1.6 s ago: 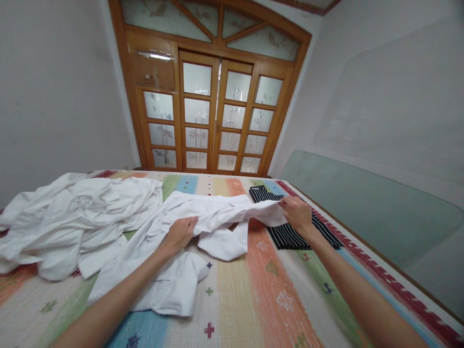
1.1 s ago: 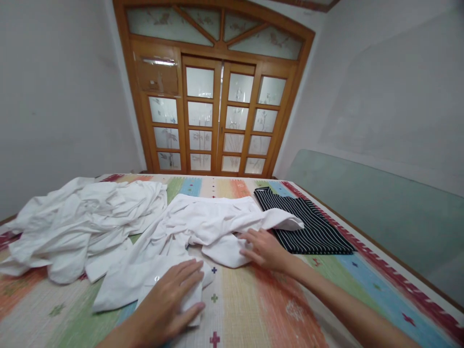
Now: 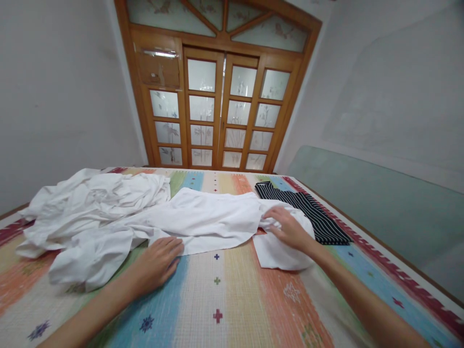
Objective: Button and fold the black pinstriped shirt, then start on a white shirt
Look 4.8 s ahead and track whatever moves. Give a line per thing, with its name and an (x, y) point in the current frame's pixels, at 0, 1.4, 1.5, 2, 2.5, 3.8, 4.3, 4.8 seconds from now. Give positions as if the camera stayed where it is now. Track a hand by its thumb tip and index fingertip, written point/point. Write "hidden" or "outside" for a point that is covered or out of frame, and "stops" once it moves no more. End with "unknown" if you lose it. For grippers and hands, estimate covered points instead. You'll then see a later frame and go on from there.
white button-up shirt: (210, 220) (218, 255) (218, 251) (217, 247) (219, 247) (216, 249) stops
left hand: (174, 257)/(183, 251) (215, 216)/(204, 218) (216, 217)/(206, 217) (213, 209)/(205, 201) (214, 218)/(213, 213) (194, 234)/(193, 225) (153, 215)/(148, 214) (180, 203)/(172, 211)
right hand: (274, 225)/(264, 221) (230, 219)/(234, 218) (231, 215)/(234, 216) (227, 204)/(233, 197) stops

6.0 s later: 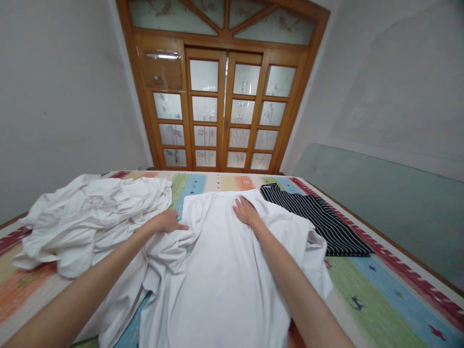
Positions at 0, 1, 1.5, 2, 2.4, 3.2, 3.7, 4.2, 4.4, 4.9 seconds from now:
white button-up shirt: (220, 259) (224, 258) (227, 259) (221, 262) (224, 263) (221, 270) (222, 262) (218, 254) stops
left hand: (189, 228)/(180, 221) (224, 214)/(222, 215) (219, 214)/(220, 219) (168, 228)/(160, 235) (207, 243)/(200, 255) (150, 255)/(148, 257) (126, 190)/(124, 190) (124, 191)/(120, 196) (117, 187)/(116, 190) (192, 202)/(190, 199)
right hand: (233, 207)/(236, 200) (234, 206)/(235, 200) (230, 211)/(228, 206) (233, 207)/(229, 204) (231, 203)/(233, 204) (230, 206)/(230, 205) (231, 206)/(231, 201) (226, 204)/(231, 204) (222, 203)/(226, 203) (222, 203)/(226, 201)

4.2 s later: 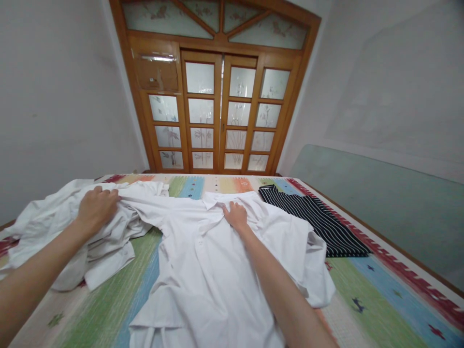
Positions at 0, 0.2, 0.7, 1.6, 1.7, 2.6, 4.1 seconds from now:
left hand: (119, 197)/(115, 201) (112, 192)/(110, 196) (190, 206)/(189, 202) (199, 210)/(193, 200) (199, 211)/(193, 200) (196, 206)/(188, 197) (186, 225)/(186, 214)

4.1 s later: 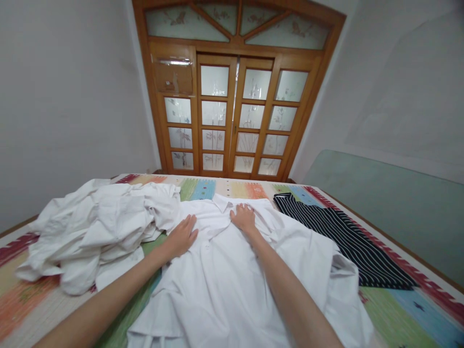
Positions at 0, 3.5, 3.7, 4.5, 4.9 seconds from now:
white button-up shirt: (225, 266) (226, 304) (227, 298) (234, 289) (238, 281)
right hand: (232, 211)/(236, 208) (294, 340)/outside (316, 311)/(322, 316) (333, 338)/outside (322, 339)/outside

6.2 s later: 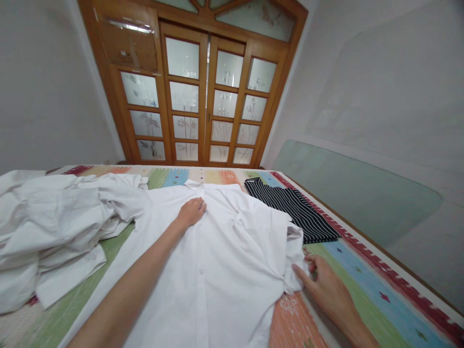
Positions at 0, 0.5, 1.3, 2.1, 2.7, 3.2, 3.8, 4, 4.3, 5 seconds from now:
left hand: (204, 204)/(203, 207) (199, 210)/(200, 212) (197, 211)/(200, 212) (197, 211)/(200, 212) (199, 210)/(200, 213) (207, 211)/(207, 213) (207, 216)/(208, 205) (209, 216)/(208, 201) (208, 214)/(205, 197) (199, 215)/(203, 214)
right hand: (296, 265)/(302, 266) (311, 214)/(314, 219) (288, 200)/(291, 207) (260, 191)/(264, 195) (224, 220)/(223, 222) (224, 195)/(220, 190) (211, 201)/(207, 196) (214, 199)/(210, 192) (206, 199)/(206, 190) (212, 203)/(209, 201)

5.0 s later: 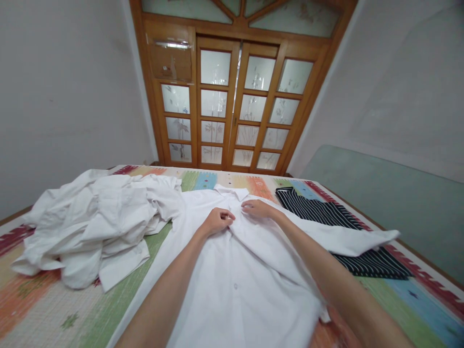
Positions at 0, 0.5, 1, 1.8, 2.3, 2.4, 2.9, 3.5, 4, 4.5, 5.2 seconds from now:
white button-up shirt: (232, 263) (233, 264) (230, 268) (232, 272) (232, 270) (232, 272) (234, 286) (231, 280) (231, 282) (233, 281) (236, 292)
left hand: (231, 222)/(235, 221) (229, 224)/(234, 223) (229, 230)/(231, 223) (229, 230)/(230, 229) (227, 233)/(228, 227) (227, 233)/(228, 227) (229, 231)/(229, 230) (229, 229)/(228, 231) (229, 229)/(229, 229) (228, 230)/(229, 229) (224, 251)/(226, 238)
right hand: (243, 210)/(240, 209) (307, 267)/(308, 270) (311, 275)/(309, 261) (302, 255)/(313, 260) (303, 256)/(302, 245) (308, 262)/(309, 245) outside/(299, 328) outside/(304, 337) outside outside outside

